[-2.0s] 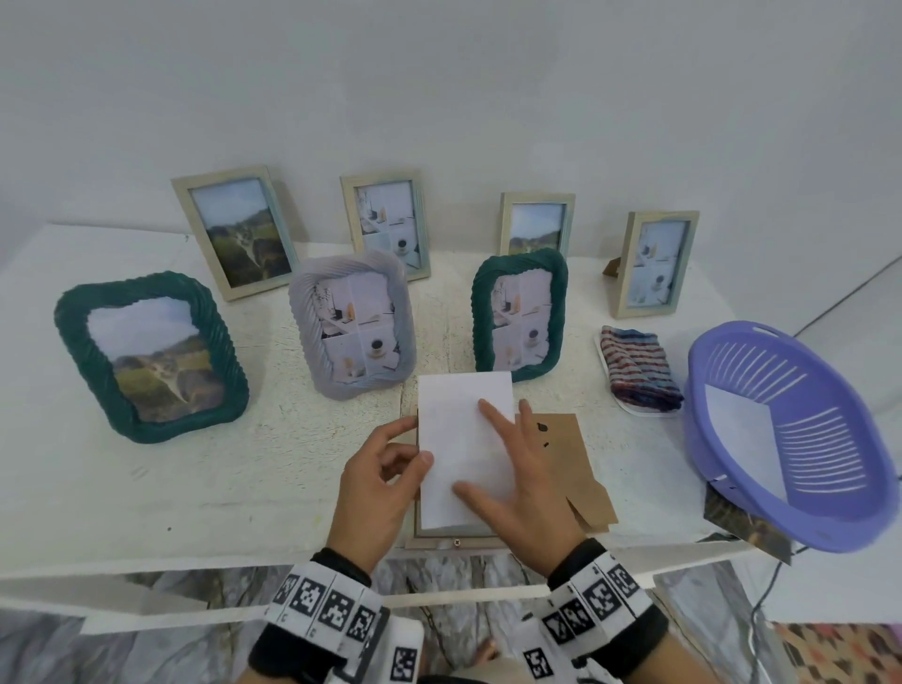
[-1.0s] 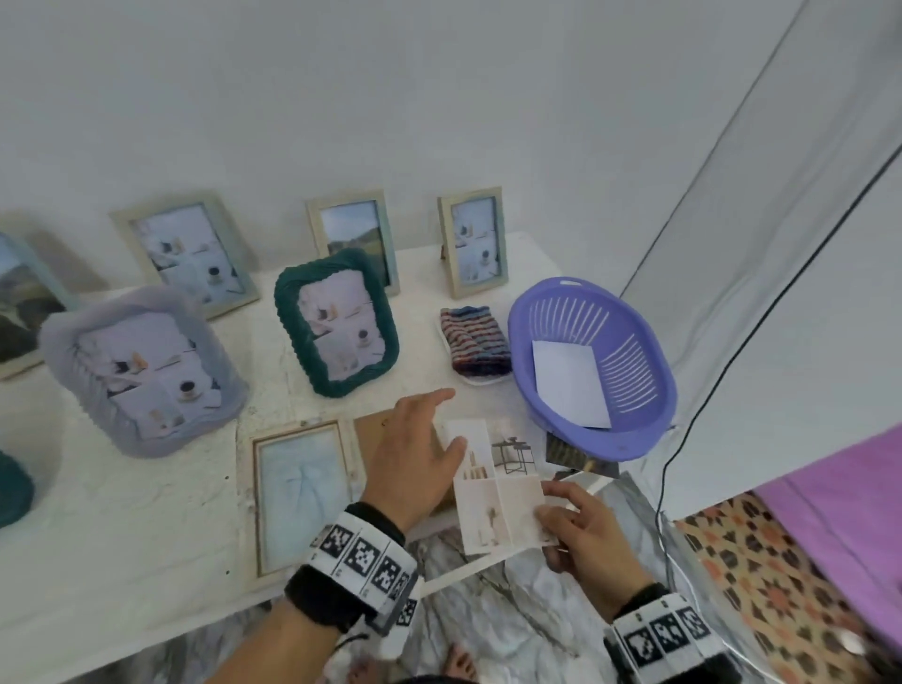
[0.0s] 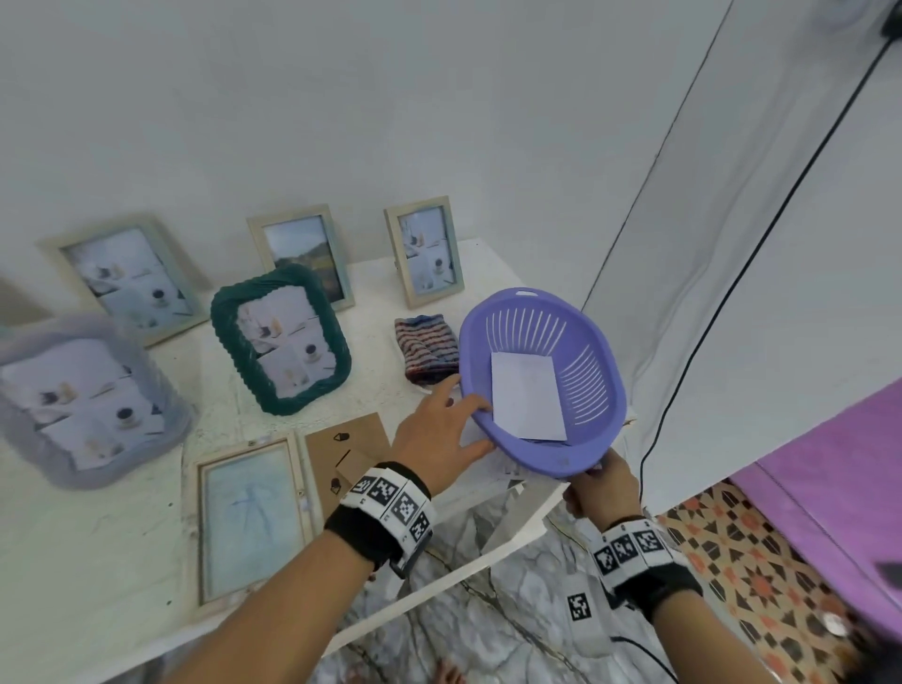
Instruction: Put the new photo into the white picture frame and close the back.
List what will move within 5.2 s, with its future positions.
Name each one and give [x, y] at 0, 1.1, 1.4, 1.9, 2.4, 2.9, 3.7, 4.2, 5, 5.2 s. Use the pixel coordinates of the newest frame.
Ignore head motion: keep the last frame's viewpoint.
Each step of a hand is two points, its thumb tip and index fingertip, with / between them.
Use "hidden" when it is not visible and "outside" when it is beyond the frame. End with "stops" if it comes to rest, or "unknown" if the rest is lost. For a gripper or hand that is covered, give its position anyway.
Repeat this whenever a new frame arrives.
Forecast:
brown backing board: [348, 458] [348, 458] [348, 458] [348, 458] [348, 458] [348, 458] [315, 467] [316, 462] [243, 509] [243, 509]
new coffee collage photo: [527, 396] [524, 401] [526, 402] [501, 318] [309, 413] [255, 505] [249, 511] [249, 511] hidden hidden
left hand: [495, 441]/[488, 412] [501, 443]/[491, 402] [494, 434]/[486, 395] [400, 370]/[401, 348] [265, 414]/[270, 401] [178, 535]/[192, 505] [188, 545]/[198, 512] [182, 543]/[192, 507] stops
right hand: [572, 468]/[578, 467] [512, 381]/[510, 349] [513, 370]/[512, 328] [499, 269]/[486, 257] [321, 349]/[322, 324] [284, 477]/[287, 466] [314, 464]/[330, 439] [319, 471]/[347, 439] [282, 488]/[279, 476] [304, 495]/[287, 489]

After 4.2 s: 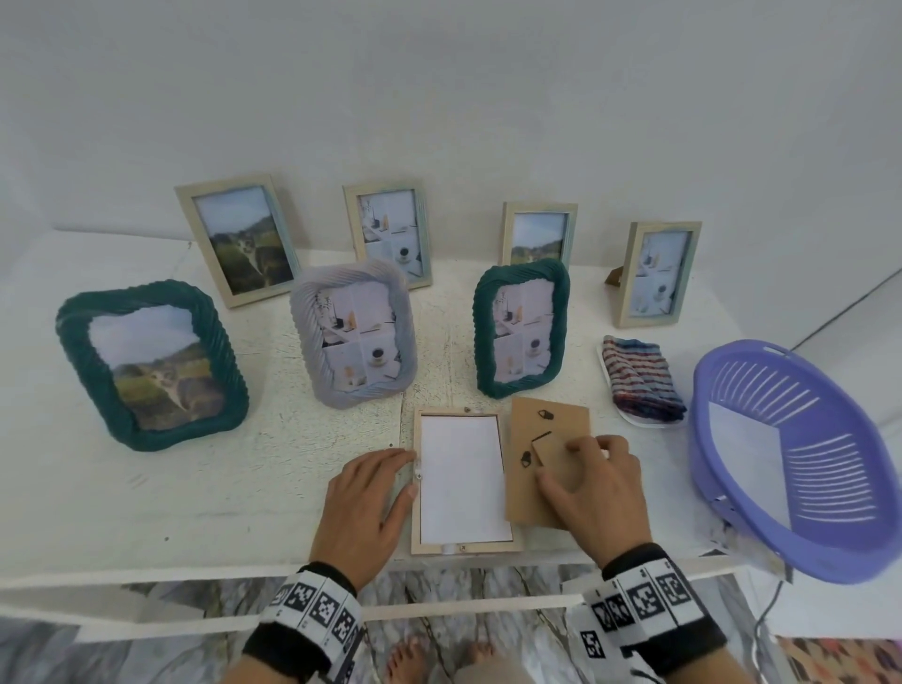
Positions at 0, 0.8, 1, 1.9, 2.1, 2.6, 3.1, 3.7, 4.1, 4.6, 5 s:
brown backing board: [547, 461] [462, 477] [461, 477] [461, 477] [461, 477] [461, 477] [461, 477] [461, 477] [461, 477] [461, 477] [469, 472]
left hand: [409, 487]/[415, 456] [409, 483]/[416, 455] [408, 482]/[415, 454] [407, 486]/[428, 470] [408, 485]/[428, 470] [411, 484]/[417, 450] [409, 483]/[416, 450] [409, 483]/[415, 447] [411, 482]/[416, 448] [412, 483]/[416, 446] [397, 435]/[413, 412]
right hand: [537, 468]/[562, 446] [496, 470]/[490, 457] [511, 484]/[497, 473] [492, 478]/[510, 474] [491, 474]/[511, 470] [494, 435]/[478, 400] [488, 441]/[462, 421] [496, 449]/[468, 418] [444, 543]/[461, 448] [450, 519]/[474, 445] [500, 456]/[496, 430]

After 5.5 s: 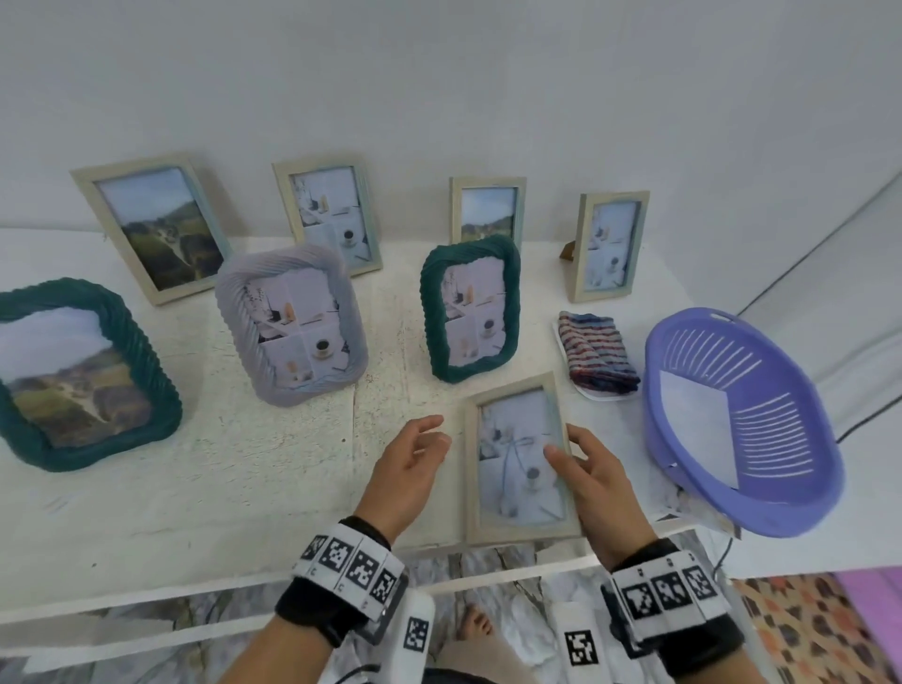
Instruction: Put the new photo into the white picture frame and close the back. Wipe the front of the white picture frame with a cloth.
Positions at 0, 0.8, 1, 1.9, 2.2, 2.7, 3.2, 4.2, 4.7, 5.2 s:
white wooden picture frame: [520, 460] [413, 431] [402, 428] [391, 427] [388, 421] [369, 413] [383, 413] [390, 425] stops
new coffee collage photo: [520, 460] [413, 432] [402, 429] [394, 384] [381, 430] [372, 399] [379, 414] [384, 429] stops
striped knitted cloth: [598, 353] [587, 327] [581, 327] [386, 410] [396, 392] [383, 435] [415, 389] [398, 392] [406, 366] [430, 452]
left hand: [444, 434]/[449, 417] [354, 395]/[356, 359] [343, 392]/[338, 352] [342, 386]/[338, 344] [341, 382]/[331, 337] [319, 377]/[307, 332] [332, 375]/[320, 329] [333, 382]/[325, 339] stops
right hand: [550, 448]/[541, 432] [573, 337]/[589, 329] [580, 349]/[581, 332] [383, 443]/[374, 420] [394, 431]/[389, 412] [391, 458]/[388, 430] [411, 405]/[413, 381] [406, 429]/[396, 406] [418, 399]/[413, 376] [453, 470]/[424, 451]

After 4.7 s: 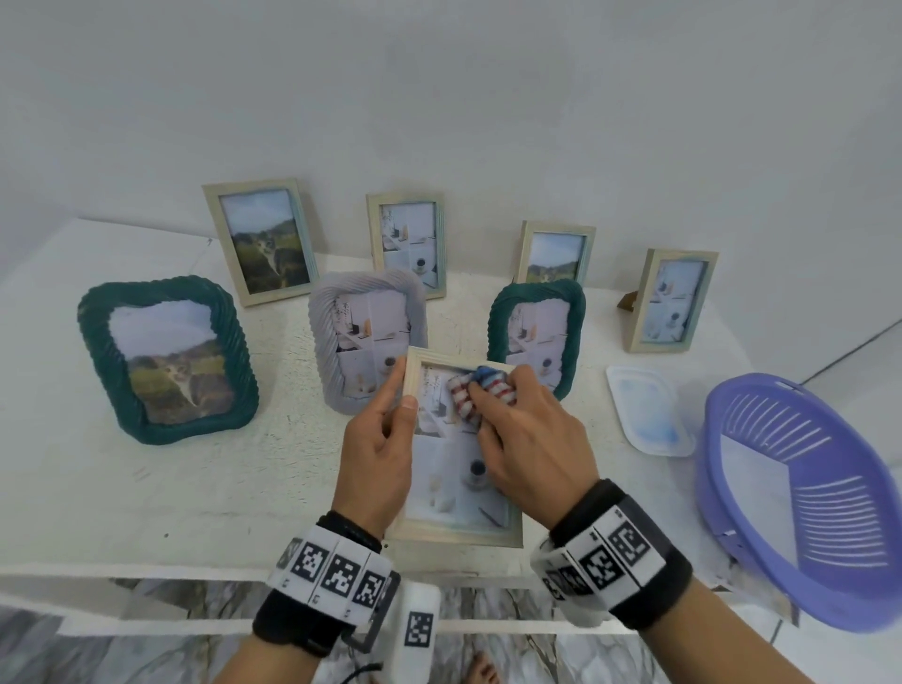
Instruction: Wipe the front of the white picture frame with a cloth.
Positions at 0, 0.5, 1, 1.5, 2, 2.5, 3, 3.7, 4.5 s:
white wooden picture frame: [458, 448] [453, 445] [459, 439] [460, 438] [485, 433] [465, 448] [494, 449] [431, 437] outside
new coffee collage photo: [455, 448] [453, 445] [458, 440] [459, 438] [485, 433] [489, 440] [493, 449] [431, 435] outside
striped knitted cloth: [481, 392] [495, 480] [642, 372] [644, 385] [646, 407] stops
left hand: [409, 400]/[403, 358] [407, 401]/[405, 360] [410, 397]/[411, 355] [407, 394]/[406, 369] [457, 386]/[448, 372] [477, 403]/[491, 417] [445, 384]/[446, 371] [302, 326]/[391, 353] outside
right hand: [484, 425]/[478, 403] [514, 498]/[484, 476] [636, 399]/[642, 378] [626, 400]/[642, 376] [542, 425]/[506, 412] [474, 460]/[476, 419] [562, 415]/[505, 443] [511, 379]/[472, 381] [64, 82]/[72, 95]

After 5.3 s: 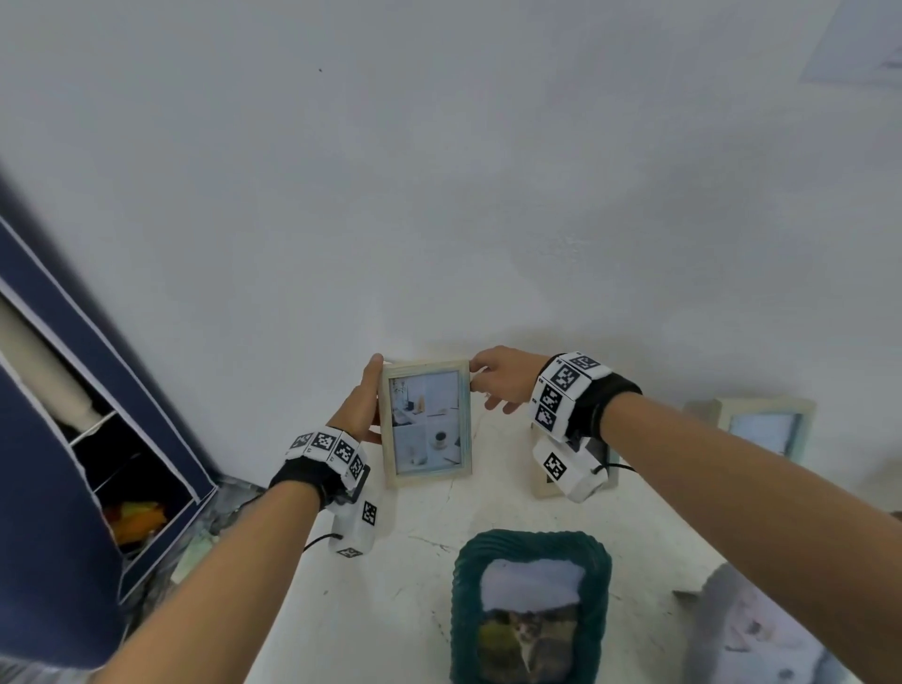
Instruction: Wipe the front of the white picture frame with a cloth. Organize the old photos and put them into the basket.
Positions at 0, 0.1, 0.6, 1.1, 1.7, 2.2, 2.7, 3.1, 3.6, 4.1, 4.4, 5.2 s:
left hand: [377, 353]/[417, 390] [375, 354]/[416, 394] [361, 384]/[366, 391] [590, 502]/[620, 512] outside outside outside outside outside outside outside outside
right hand: [470, 380]/[470, 375] [470, 386]/[471, 383] [510, 370]/[501, 350] [730, 531]/[678, 491] outside outside unknown

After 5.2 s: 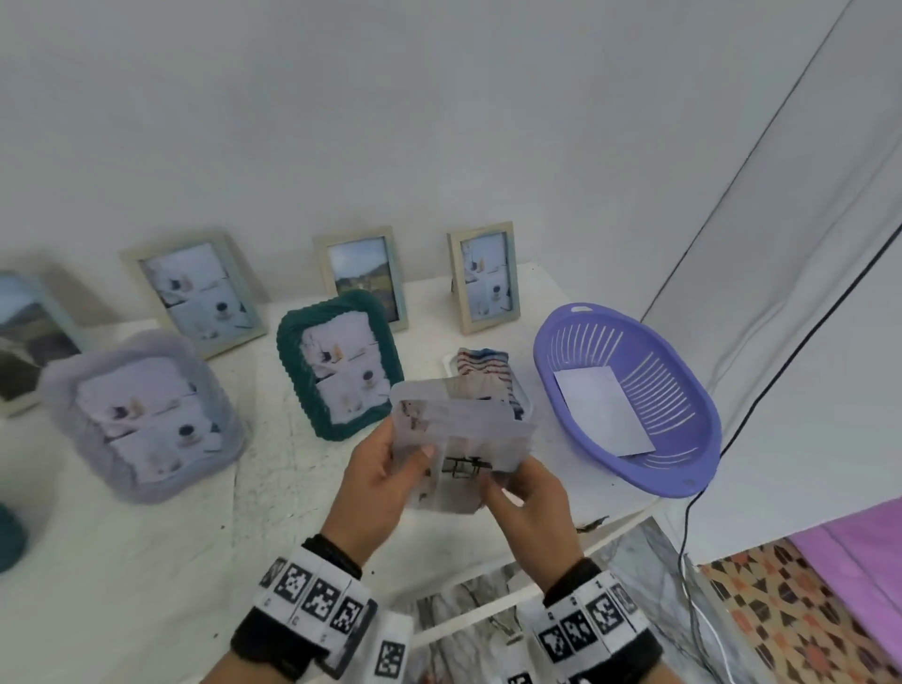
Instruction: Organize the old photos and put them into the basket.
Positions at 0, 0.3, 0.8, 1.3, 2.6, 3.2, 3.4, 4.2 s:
striped knitted cloth: [486, 372] [486, 372] [486, 372] [486, 372] [486, 372] [486, 372] [486, 372] [486, 391]
purple plastic basket: [626, 398] [626, 398] [626, 398] [626, 398] [626, 393] [605, 346] stops
stack of old photos: [459, 446] [429, 455] [423, 460] [493, 433] [590, 360] stops
small white tray: [486, 377] [486, 377] [486, 377] [486, 377] [486, 377] [486, 377] [486, 377] [506, 380]
left hand: [429, 442]/[434, 413] [402, 454]/[405, 426] [415, 481]/[397, 432] [466, 423]/[480, 416] [564, 421]/[562, 426] [542, 371]/[540, 372] [485, 368]/[488, 362] [478, 398]/[466, 394]
right hand: [480, 475]/[479, 464] [457, 471]/[460, 453] [446, 482]/[443, 474] [533, 456]/[526, 432] [695, 398]/[697, 383] [668, 367]/[668, 343] [620, 389]/[611, 369] [515, 426]/[504, 383]

